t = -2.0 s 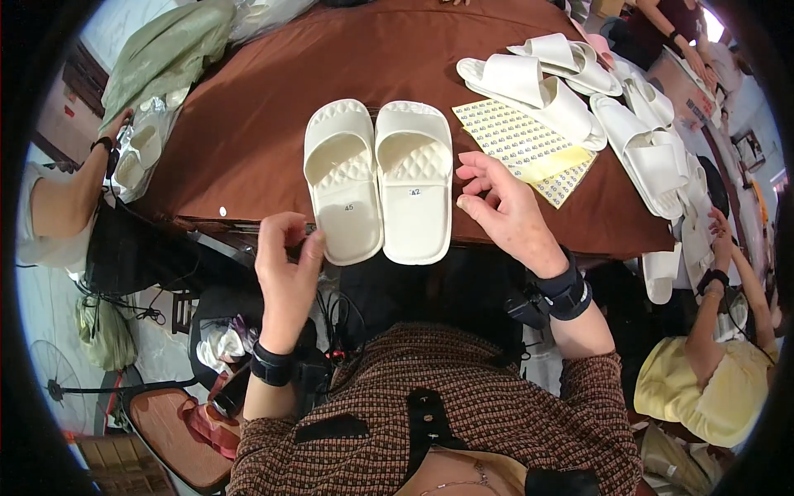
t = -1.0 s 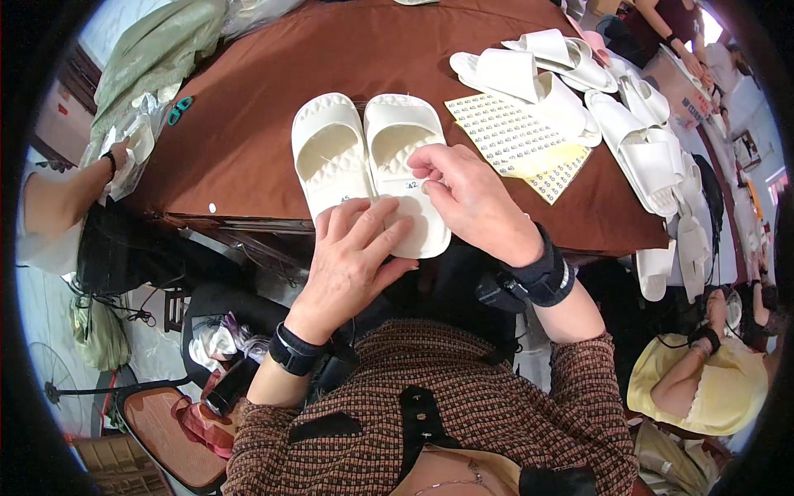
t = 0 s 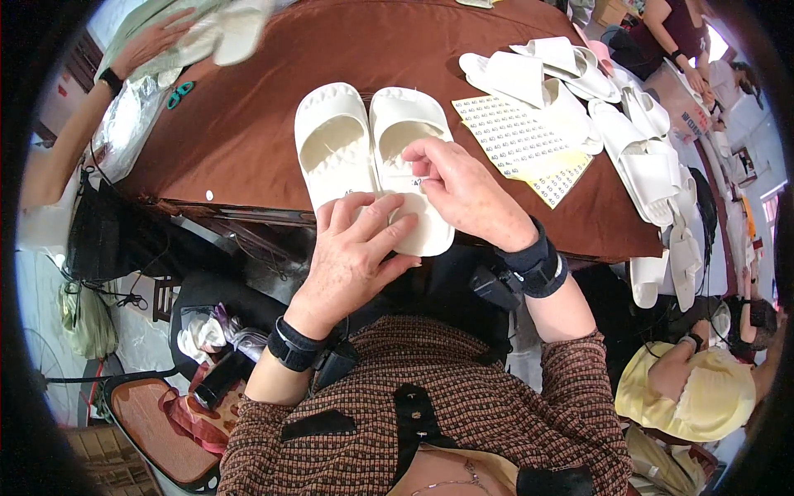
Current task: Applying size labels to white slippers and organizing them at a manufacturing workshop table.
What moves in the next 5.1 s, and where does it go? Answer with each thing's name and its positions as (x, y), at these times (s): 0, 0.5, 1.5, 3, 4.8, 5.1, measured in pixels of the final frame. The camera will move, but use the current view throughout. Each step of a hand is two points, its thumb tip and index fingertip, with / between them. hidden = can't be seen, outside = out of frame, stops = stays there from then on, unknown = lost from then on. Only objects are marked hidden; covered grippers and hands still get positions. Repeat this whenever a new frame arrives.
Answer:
right hand: (431, 177)/(410, 155) (429, 177)/(408, 156) (428, 178)/(406, 154) (440, 187)/(427, 172) (443, 169)/(428, 150) (443, 170)/(431, 151)

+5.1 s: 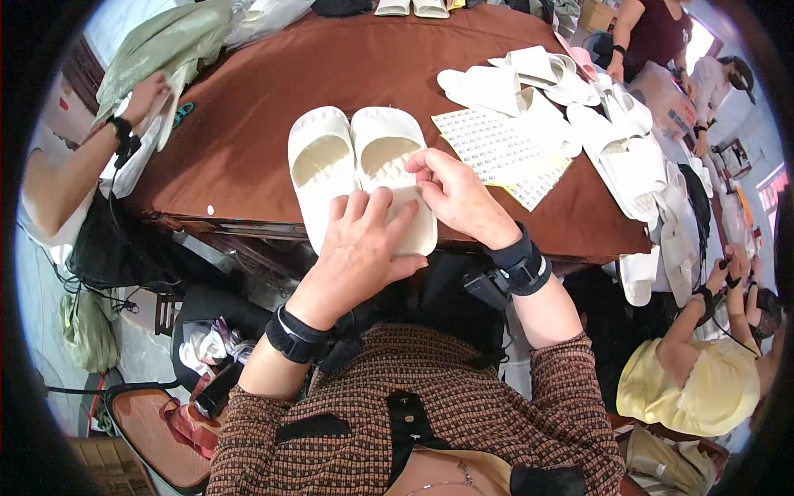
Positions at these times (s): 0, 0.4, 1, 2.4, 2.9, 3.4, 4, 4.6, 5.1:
white slipper with quilted insole: (323, 176) (327, 171) (317, 171) (368, 152) (679, 83) stops
white slipper with quilted insole: (392, 176) (400, 173) (386, 165) (494, 154) (701, 146) (701, 146) (701, 146) hidden hidden
left hand: (412, 262)/(415, 207) (408, 265)/(409, 210) (418, 262)/(416, 207) (343, 225)/(353, 213) (579, 80)/(556, 50) (390, 61)/(394, 65) outside/(233, 419) (249, 319)/(271, 265) (281, 301)/(301, 259)
right hand: (425, 182)/(412, 164) (424, 182)/(414, 169) (426, 185)/(415, 172) (466, 233)/(471, 159) (657, 157)/(665, 140) (593, 186)/(582, 165) (728, 432)/(728, 408) (737, 401)/(725, 386) unknown

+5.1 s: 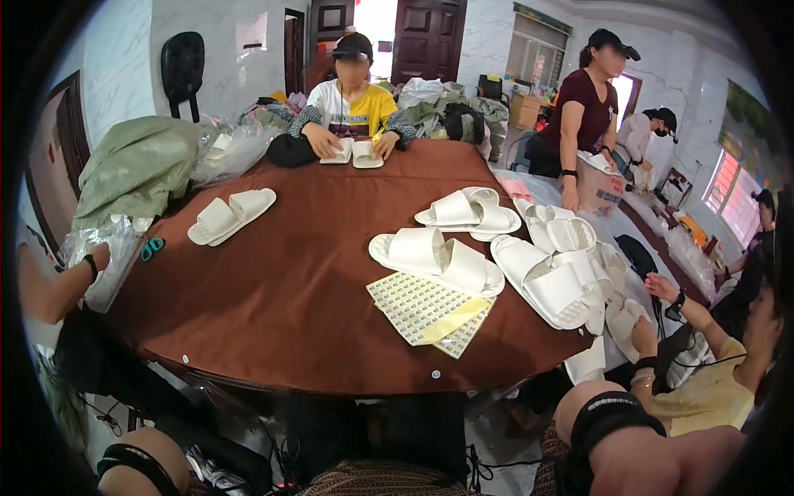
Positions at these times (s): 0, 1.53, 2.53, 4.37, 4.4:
white wide-strap slipper: (244, 210) (244, 210) (250, 211) (293, 321) (295, 320)
white wide-strap slipper: (217, 222) (217, 222) (223, 220) (382, 315) (379, 313)
left hand: (266, 458)/(275, 437) (177, 199)/(181, 203) (203, 230)/(202, 226) (261, 259)/(270, 249) (266, 258)/(274, 249)
right hand: outside (683, 282)/(687, 294) (476, 233)/(485, 228) (396, 246)/(389, 242) (392, 244)/(386, 241)

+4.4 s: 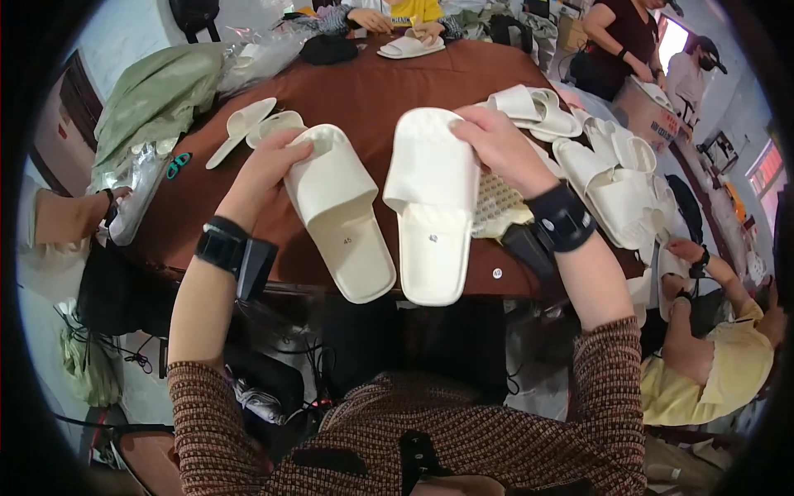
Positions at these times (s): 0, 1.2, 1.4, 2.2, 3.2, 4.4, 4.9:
white wide-strap slipper: (434, 205) (414, 217) stops
left hand: (307, 144)/(316, 136) (408, 287)/(411, 260) stops
right hand: (455, 126)/(446, 124) (429, 229)/(418, 210) (429, 227)/(416, 208) (432, 225)/(415, 202) (437, 222)/(428, 210) (446, 227)/(437, 217) (436, 280)/(431, 259)

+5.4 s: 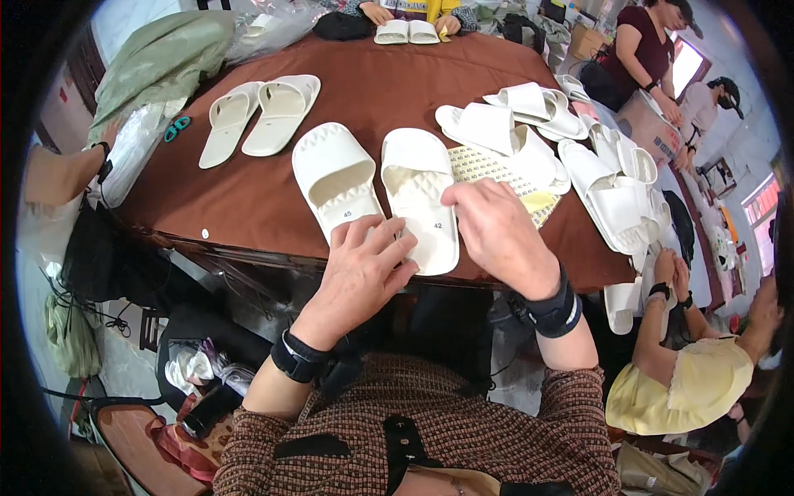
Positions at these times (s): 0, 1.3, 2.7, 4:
white wide-strap slipper: (337, 186) (332, 200) (368, 215) hidden
white wide-strap slipper: (419, 200) (447, 195) (333, 170) hidden
left hand: (408, 267)/(410, 239) (332, 257)/(342, 255) (387, 283)/(381, 264) (270, 172)/(262, 155)
right hand: (463, 213)/(452, 201) (466, 184)/(478, 167) (444, 261)/(419, 245) (627, 174)/(621, 162)

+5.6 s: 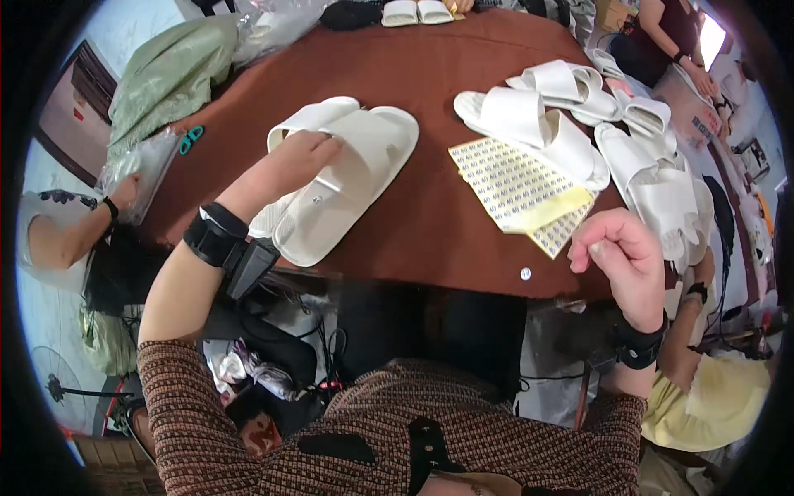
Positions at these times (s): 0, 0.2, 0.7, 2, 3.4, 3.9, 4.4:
white cross-strap slipper: (298, 155) (311, 176) (316, 177) (347, 216) hidden (338, 220) (338, 220)
white cross-strap slipper: (346, 184) (373, 194) (375, 193) (433, 206) stops
left hand: (334, 141)/(331, 147) (360, 167)/(355, 162) (291, 216)/(287, 197) (343, 260)/(336, 234) unknown
right hand: (592, 237)/(581, 234) (588, 264)/(576, 259) (531, 272)/(519, 263) (460, 286)/(443, 275) (443, 225)/(432, 207) stops

